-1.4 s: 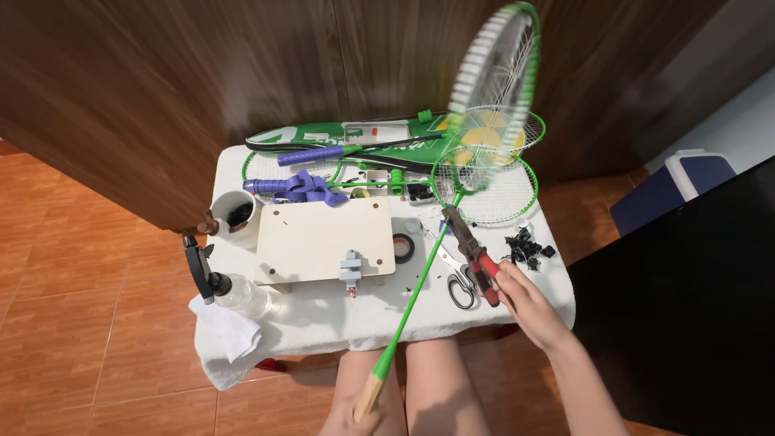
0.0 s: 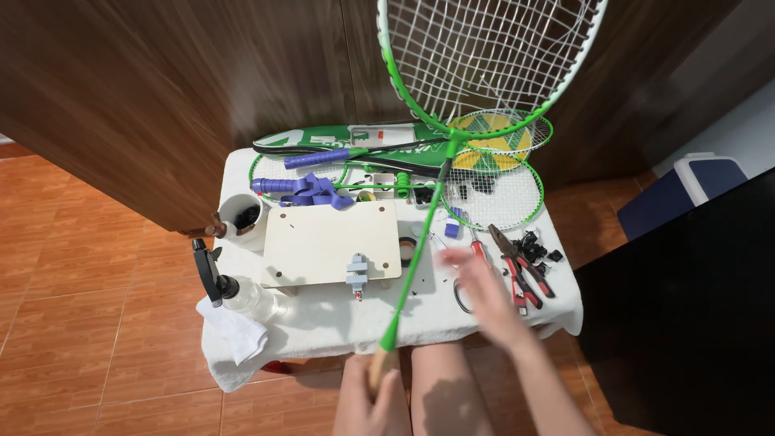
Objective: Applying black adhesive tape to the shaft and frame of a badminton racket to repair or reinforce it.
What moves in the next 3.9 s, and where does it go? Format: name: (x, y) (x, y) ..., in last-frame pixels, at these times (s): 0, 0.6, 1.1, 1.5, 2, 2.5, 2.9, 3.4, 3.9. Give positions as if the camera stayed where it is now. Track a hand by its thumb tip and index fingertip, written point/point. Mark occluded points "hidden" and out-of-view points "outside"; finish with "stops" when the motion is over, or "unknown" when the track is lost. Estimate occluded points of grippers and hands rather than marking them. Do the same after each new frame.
green and white badminton racket with bare wooden handle: (438, 191) (400, 207) (408, 224) (410, 233) (409, 236) (426, 234) (398, 226) (408, 234) (416, 244)
left hand: (389, 372)/(372, 355) (371, 231)/(384, 209) (392, 229)/(400, 217) (399, 236)/(402, 229) (405, 248)/(398, 242) (412, 247)/(420, 227) (412, 259)/(428, 259) (425, 269)/(436, 269) (426, 275)/(437, 267)
right hand: (459, 274)/(448, 255) (440, 319)/(412, 315) (448, 335)/(419, 337) (452, 342)/(425, 354) (448, 347)/(426, 361) (453, 343)/(429, 357) (459, 265)/(449, 256) (421, 232)/(409, 241) (425, 240)/(420, 245)

